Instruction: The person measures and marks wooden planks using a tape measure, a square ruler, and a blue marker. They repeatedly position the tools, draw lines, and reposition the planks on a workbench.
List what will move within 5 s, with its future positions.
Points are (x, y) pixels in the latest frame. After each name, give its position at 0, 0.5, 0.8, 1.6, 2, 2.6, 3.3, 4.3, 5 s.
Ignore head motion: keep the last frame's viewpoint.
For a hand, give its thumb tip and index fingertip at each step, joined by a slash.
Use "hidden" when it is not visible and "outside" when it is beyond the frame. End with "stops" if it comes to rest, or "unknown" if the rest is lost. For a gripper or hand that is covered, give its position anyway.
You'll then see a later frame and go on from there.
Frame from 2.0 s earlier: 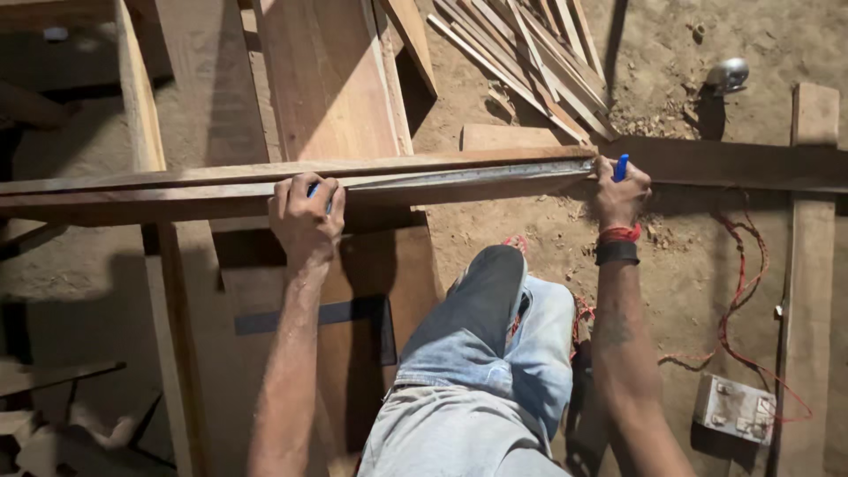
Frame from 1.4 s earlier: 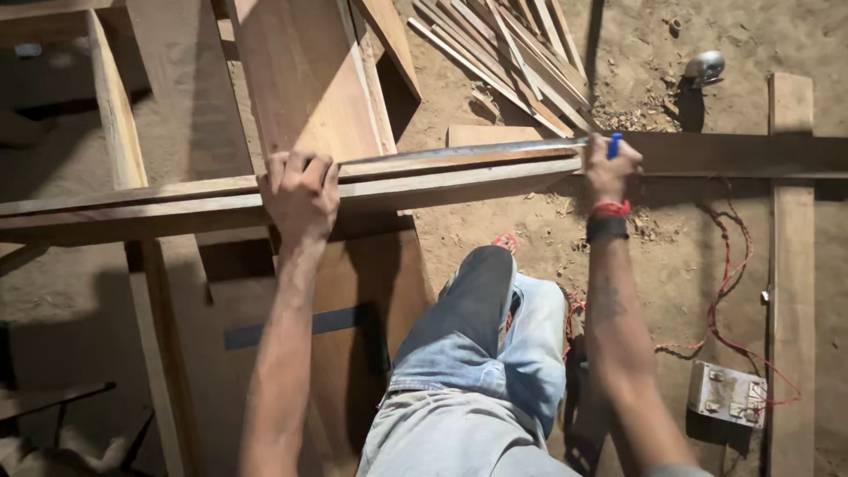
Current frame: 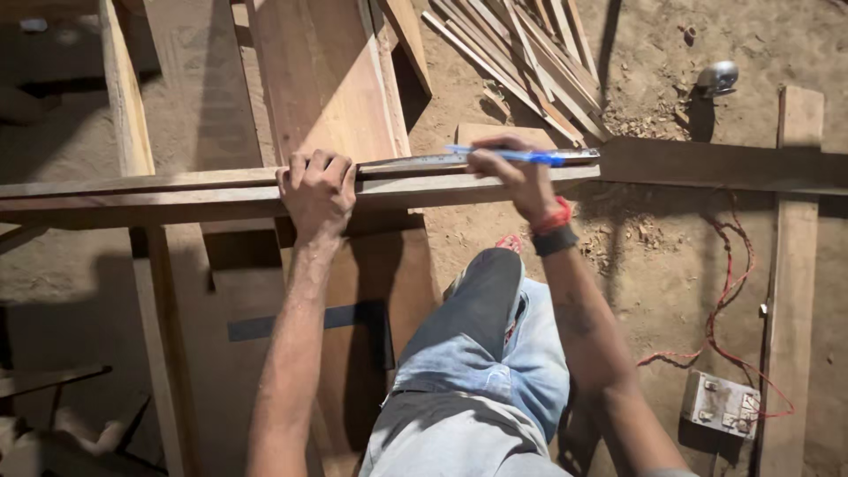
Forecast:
blue marker pen: (517, 156) (495, 151) (492, 154) (493, 156) (491, 157) (491, 154) (690, 222) (489, 179) (478, 156)
blue tape measure: (331, 174) (330, 169) (335, 165) (337, 168) (337, 169) (338, 166) (347, 267) (346, 372) (346, 372)
long light-brown wooden plank: (292, 176) (293, 172) (295, 169) (300, 172) (299, 173) (299, 169) (302, 158) (279, 173) (272, 156)
dark reddish wooden plank with pale edge: (292, 204) (293, 199) (295, 196) (299, 198) (298, 199) (299, 195) (301, 183) (278, 208) (283, 240)
left hand: (354, 164)/(348, 164) (357, 162)/(351, 163) (360, 162)/(353, 161) (360, 163)/(355, 162) (359, 163)/(354, 163) (360, 160)/(355, 161) (373, 269)/(332, 214) (349, 219)/(329, 176) (337, 271)/(365, 244)
right hand: (485, 149)/(475, 146) (449, 161)/(447, 159) (449, 162)/(446, 158) (449, 163)/(446, 160) (448, 164)/(446, 161) (449, 161)/(446, 159) (712, 186)/(704, 166) (454, 169)/(467, 151) (453, 163)/(472, 140)

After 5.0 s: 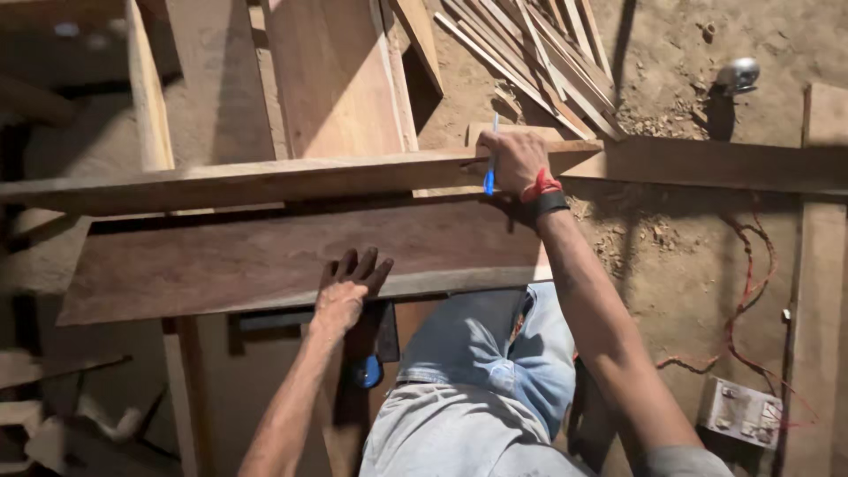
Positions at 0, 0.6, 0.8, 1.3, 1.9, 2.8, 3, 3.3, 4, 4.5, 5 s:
blue marker pen: (492, 162) (504, 166) (505, 162) (496, 163) (497, 169) (495, 173) (497, 174) (528, 163) (471, 196) (461, 200) (462, 201)
metal try square: (305, 319) (305, 319) (305, 319) (367, 340) (417, 190) (428, 213) (426, 213) (426, 217) (435, 220) stops
long light-brown wooden plank: (294, 182) (304, 181) (303, 179) (297, 189) (295, 206) (300, 213) (300, 213) (300, 212) (285, 213) stops
dark reddish wooden plank with pale edge: (311, 261) (319, 255) (336, 274) stops
left hand: (364, 287)/(388, 258) (388, 292)/(386, 263) (407, 338)/(370, 331) (407, 364)/(381, 360) (350, 136)/(374, 114) (398, 173)/(386, 149) (399, 175)/(388, 149) (399, 174)/(388, 150) (405, 174)/(394, 150) stops
right hand: (468, 171)/(485, 147) (477, 175)/(497, 155) (480, 175)/(503, 154) (467, 176)/(489, 152) (466, 168)/(478, 156) (463, 170)/(476, 155) (464, 171)/(475, 148) (499, 133)/(491, 117) (440, 181)/(441, 170) (439, 183)/(437, 175) (437, 188)/(440, 180)

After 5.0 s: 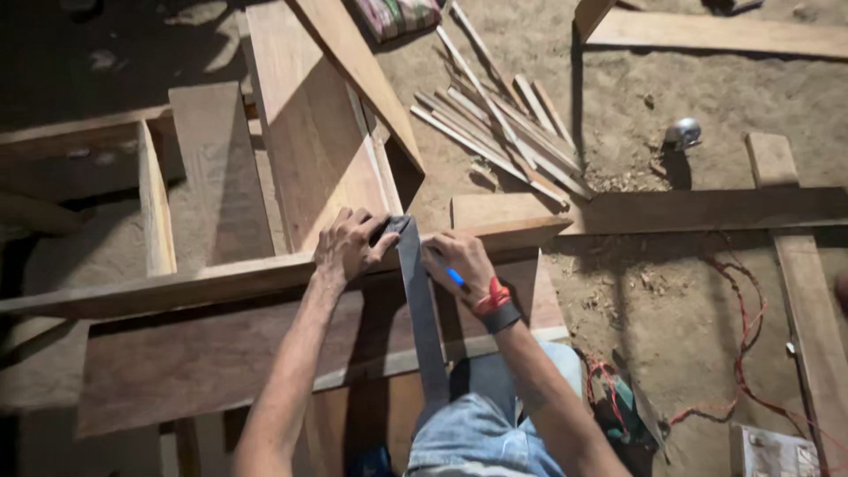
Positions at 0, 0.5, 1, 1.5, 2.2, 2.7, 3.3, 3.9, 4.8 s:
blue marker pen: (448, 270) (481, 241) (606, 236) (596, 250) (591, 238) (612, 259) (617, 265) (620, 271) (618, 281)
metal try square: (420, 294) (418, 293) (410, 288) (353, 319) (314, 330) (364, 308) (428, 288) (427, 281) (420, 275)
long light-brown wooden plank: (278, 274) (285, 275) (297, 277) (309, 276) (305, 303) (317, 314) (321, 308) (320, 305) (318, 301)
left hand: (396, 237)/(386, 216) (395, 238)/(386, 215) (389, 238)/(373, 216) (308, 269)/(316, 244) (270, 278)/(283, 239) (333, 265)/(335, 233) (413, 252)/(412, 222) (408, 249)/(414, 219) (400, 251)/(404, 222)
right hand: (424, 258)/(428, 251) (454, 225)/(454, 213) (600, 198)/(590, 194) (561, 226)/(583, 214) (582, 210)/(572, 228) (596, 231)/(583, 242) (601, 238)/(585, 250) (606, 243)/(586, 249) (602, 247)/(580, 253)

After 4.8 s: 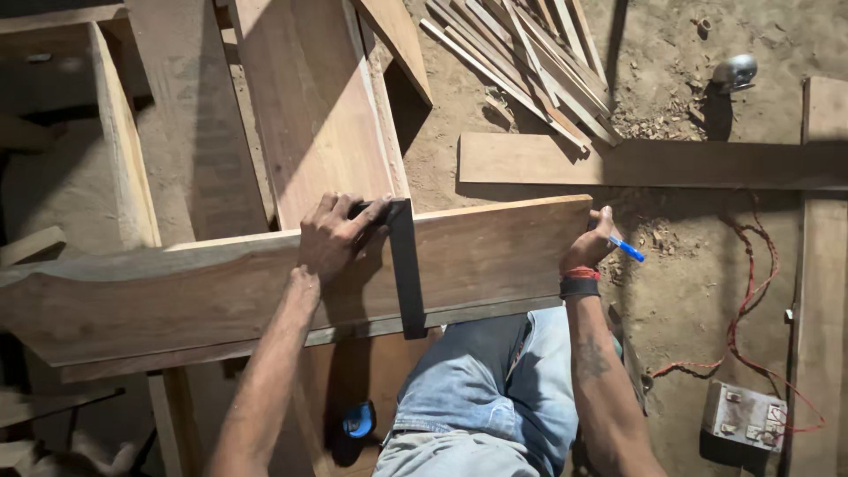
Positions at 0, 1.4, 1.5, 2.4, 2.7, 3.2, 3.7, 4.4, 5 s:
blue marker pen: (625, 248) (595, 222) (593, 220) (444, 232) (444, 245) (439, 189) (456, 284) (647, 286) hidden
metal try square: (407, 258) (416, 273) (417, 271) (413, 280) (410, 278) (409, 279) (411, 280) (398, 328) (330, 372)
long light-brown wooden plank: (294, 284) (304, 296) (303, 295) (303, 310) stops
left hand: (383, 230)/(387, 197) (409, 255)/(394, 194) (411, 257)/(393, 195) (411, 256)/(399, 198) (412, 255)/(399, 196) (411, 254)/(398, 197) (418, 254)/(402, 195) (363, 243)/(346, 216) (286, 378)/(258, 375)
right hand: (612, 209)/(587, 214) (584, 204)/(575, 217) (581, 204)/(572, 216) (428, 226)/(428, 217) (426, 240)/(424, 233) (423, 210)/(428, 217) (438, 281)/(435, 274) (601, 304)/(598, 309) (733, 268)/(718, 260)

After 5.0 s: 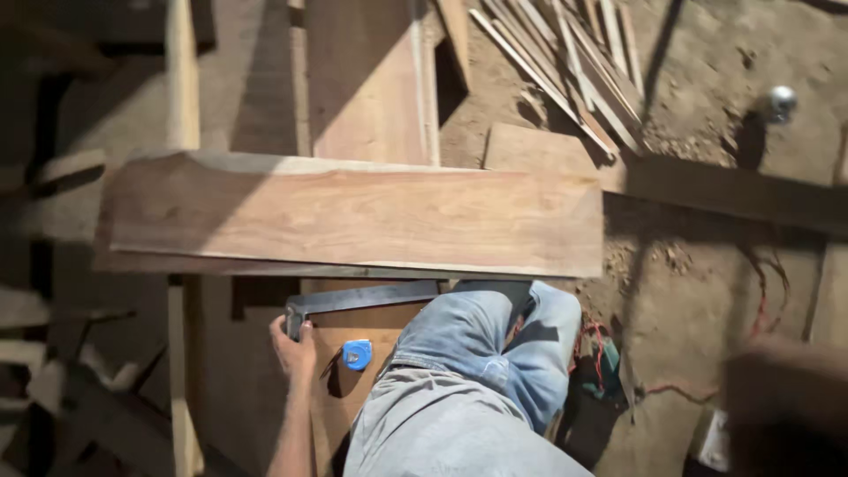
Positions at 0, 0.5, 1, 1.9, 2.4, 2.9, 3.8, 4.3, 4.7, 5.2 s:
blue marker pen: hidden hidden hidden (628, 184) (647, 135) (580, 215) (512, 225) (531, 166) (532, 163) (546, 121)
metal try square: (351, 299) (334, 309) (313, 286) (359, 267) stops
long light-brown wooden plank: (355, 216) (355, 216) (355, 216) (348, 208) (342, 123) (330, 139) (309, 141) (310, 142) (311, 125) (318, 125)
dark reddish wooden plank with pale edge: (344, 270) (344, 270) (344, 270) (344, 270) (344, 270) (344, 270) (316, 197) (306, 164) (309, 157) (315, 155)
left hand: (305, 324)/(281, 318) (294, 334)/(268, 330) (302, 308)/(272, 301) (338, 202)/(327, 165) (300, 144)/(305, 129) (316, 156)/(323, 121) (331, 141)/(314, 126) (331, 143)/(318, 126) (334, 143)/(319, 126) (305, 158)/(312, 130)
right hand: (743, 241)/(729, 235) (742, 210)/(722, 209) (715, 182)/(693, 185) (610, 179)/(607, 204) (631, 131)/(610, 127) (575, 226)/(585, 226) (528, 223)/(520, 209) (536, 187)/(543, 168) (536, 158)/(543, 132) (545, 152)/(560, 124)

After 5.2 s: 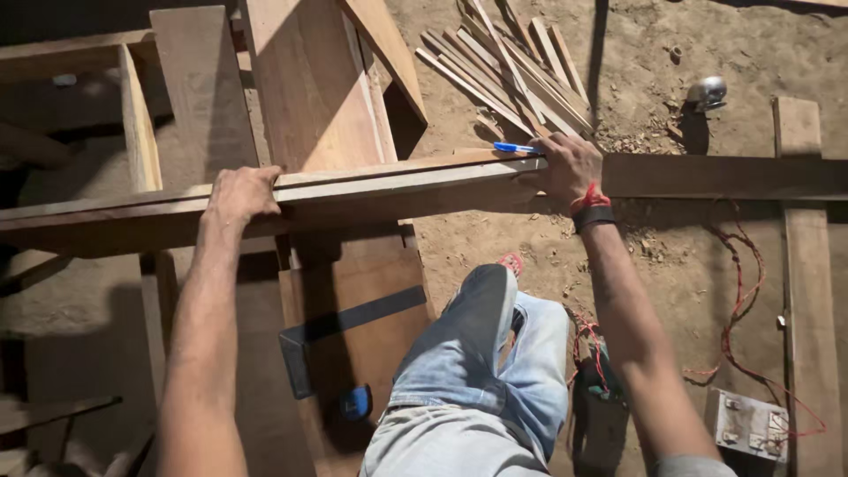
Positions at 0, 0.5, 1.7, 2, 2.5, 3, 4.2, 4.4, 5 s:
blue marker pen: (517, 148) (511, 191) (638, 172) (582, 219) (432, 233) (438, 212) (412, 156) (410, 163) (411, 170)
metal try square: (342, 321) (342, 321) (342, 321) (342, 321) (342, 321) (342, 321) (342, 321) (342, 321) (335, 351)
long light-brown wooden plank: (285, 180) (280, 221) (303, 165) (323, 144) (315, 147) (298, 159) (301, 159) (294, 164) (310, 170)
dark reddish wooden plank with pale edge: (285, 209) (280, 232) (300, 211) (313, 200) (307, 203) (289, 214) (309, 207) (315, 216) (323, 220)
left hand: (274, 207)/(278, 177) (273, 239)/(282, 216) (292, 197)/(305, 156) (304, 172)/(314, 146) (305, 176)/(312, 145) (285, 193)/(288, 150) (300, 182)/(302, 142) (318, 195)/(301, 171) (405, 373)/(382, 333)
right hand: (520, 179)/(531, 150) (526, 206)/(541, 194) (602, 177)/(643, 159) (563, 225)/(545, 220) (412, 227)/(410, 218) (422, 202)/(421, 192) (401, 195)/(396, 135) (397, 202)/(397, 147) (397, 209)/(400, 163)

